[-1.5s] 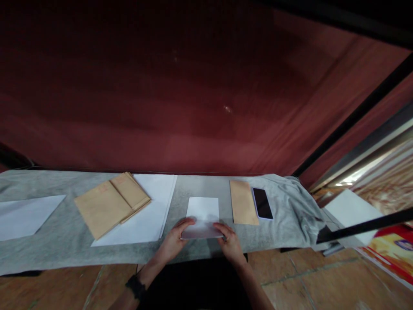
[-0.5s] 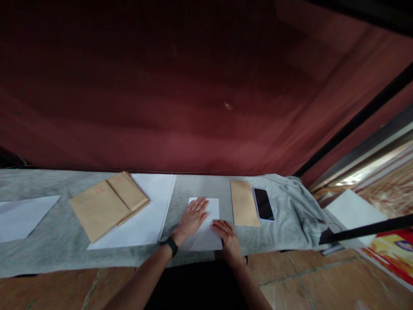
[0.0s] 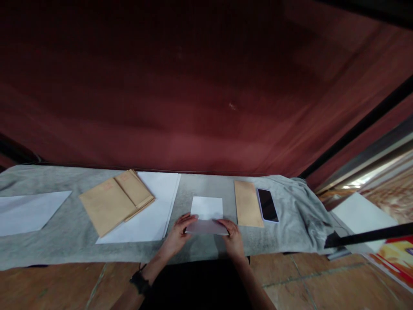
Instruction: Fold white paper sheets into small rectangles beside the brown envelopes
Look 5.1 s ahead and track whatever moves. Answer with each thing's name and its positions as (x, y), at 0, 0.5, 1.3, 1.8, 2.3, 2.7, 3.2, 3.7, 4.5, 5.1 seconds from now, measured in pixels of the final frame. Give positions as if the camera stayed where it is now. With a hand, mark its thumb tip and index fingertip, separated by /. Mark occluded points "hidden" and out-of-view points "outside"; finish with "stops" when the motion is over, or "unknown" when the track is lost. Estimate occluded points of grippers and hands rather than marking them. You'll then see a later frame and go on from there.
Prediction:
white folded paper sheet: (207, 218) (207, 213) (208, 210) (207, 208) (207, 210) (207, 209) (212, 211) (210, 210) stops
left hand: (190, 232)/(196, 221) (193, 222)/(194, 221) (191, 215)/(190, 201) (202, 217)/(206, 205) (205, 218)/(201, 203) (197, 220)/(204, 212) (201, 207)/(203, 208) (196, 213)/(195, 199) (203, 217)/(207, 205) (206, 215)/(199, 202)
right hand: (224, 232)/(218, 222) (222, 223)/(219, 220) (222, 218)/(224, 208) (207, 215)/(207, 204) (217, 209)/(221, 199) (219, 208)/(220, 200) (228, 217)/(226, 208) (223, 214)/(220, 215) (209, 214)/(209, 204) (215, 216)/(222, 205)

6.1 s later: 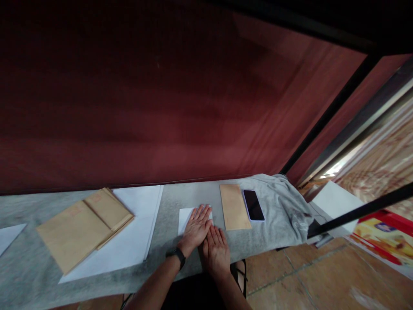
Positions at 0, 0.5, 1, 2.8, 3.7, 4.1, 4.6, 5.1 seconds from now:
left hand: (209, 221)/(211, 210) (200, 223)/(197, 209) (190, 230)/(187, 216) (186, 224)/(186, 216) (180, 226)/(182, 210) (178, 228)/(184, 214) (198, 233)/(203, 220) (199, 225)/(198, 212)
right hand: (207, 241)/(206, 229) (209, 241)/(209, 227) (200, 232)/(200, 220) (203, 235)/(209, 219) (215, 224)/(217, 214) (216, 226)/(212, 219) (208, 233)/(203, 222) (206, 234)/(207, 221)

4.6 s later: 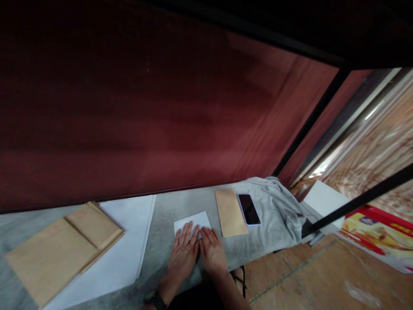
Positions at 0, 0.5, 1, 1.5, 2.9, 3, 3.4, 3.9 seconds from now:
left hand: (195, 244)/(199, 229) (195, 236)/(194, 221) (183, 247)/(185, 234) (193, 248)/(198, 233) (189, 238)/(188, 223) (189, 237)/(185, 222) (186, 238)/(178, 224) (186, 237)/(178, 224)
right hand: (205, 243)/(200, 232) (204, 244)/(203, 230) (204, 245)/(204, 230) (203, 245)/(202, 231) (194, 232)/(198, 218) (195, 231)/(200, 217) (199, 230)/(206, 216) (202, 248)/(210, 231)

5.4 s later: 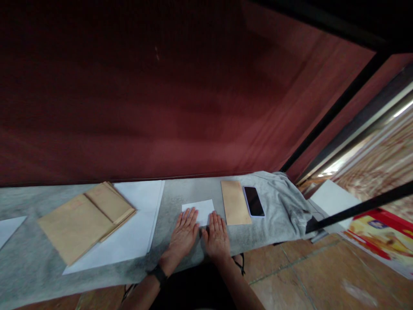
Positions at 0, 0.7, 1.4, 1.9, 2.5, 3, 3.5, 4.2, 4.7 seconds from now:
left hand: (195, 225)/(197, 212) (201, 212)/(203, 200) (187, 212)/(189, 214) (185, 202)/(187, 206) (185, 217)/(183, 203) (196, 225)/(200, 212) (204, 222)/(207, 212) (200, 225)/(198, 210) (186, 234)/(186, 218)
right hand: (204, 230)/(211, 215) (206, 229)/(210, 214) (208, 230)/(210, 217) (203, 223)/(198, 215) (214, 219)/(213, 210) (203, 221)/(201, 211) (206, 234)/(202, 222) (209, 242)/(205, 227) (205, 236)/(209, 219)

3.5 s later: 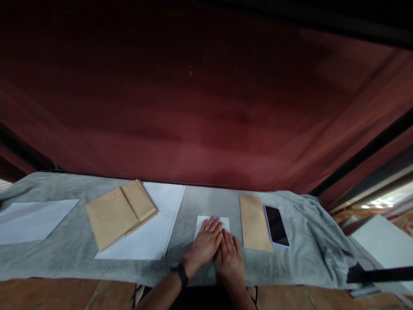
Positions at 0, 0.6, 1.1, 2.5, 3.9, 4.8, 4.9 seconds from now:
brown envelope: (112, 217) (112, 217) (112, 217) (107, 213) (147, 215) stops
left hand: (220, 236)/(223, 226) (215, 239)/(215, 222) (201, 245)/(203, 228) (109, 225)/(100, 227) (208, 241)/(206, 223) (185, 230)/(184, 217) (190, 232)/(191, 219)
right hand: (221, 251)/(218, 236) (224, 260)/(221, 242) (219, 253)/(226, 235) (212, 240)/(218, 225) (221, 240)/(225, 226) (225, 235)/(217, 231) (227, 246)/(217, 241)

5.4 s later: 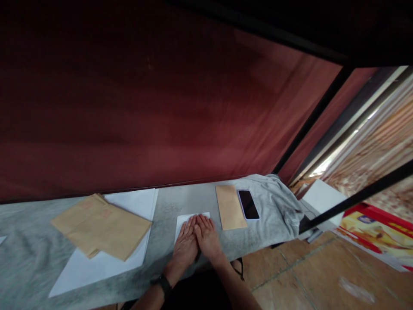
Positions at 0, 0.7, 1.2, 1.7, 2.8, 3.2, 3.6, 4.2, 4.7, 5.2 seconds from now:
white folded paper sheet: (193, 227) (194, 227) (194, 227) (194, 227) (194, 223) (194, 230) (195, 230) (196, 231) (196, 231) (198, 219)
left hand: (195, 237)/(201, 222) (187, 232)/(179, 219) (190, 232)/(180, 218) (192, 241)/(195, 228) (187, 229)/(188, 227) (178, 236)/(178, 225) (192, 236)/(191, 224) (190, 235)/(185, 221) (185, 226)/(186, 216) (179, 232)/(185, 229)
right hand: (198, 227)/(196, 218) (202, 231)/(209, 216) (202, 237)/(210, 223) (200, 243)/(204, 228) unknown

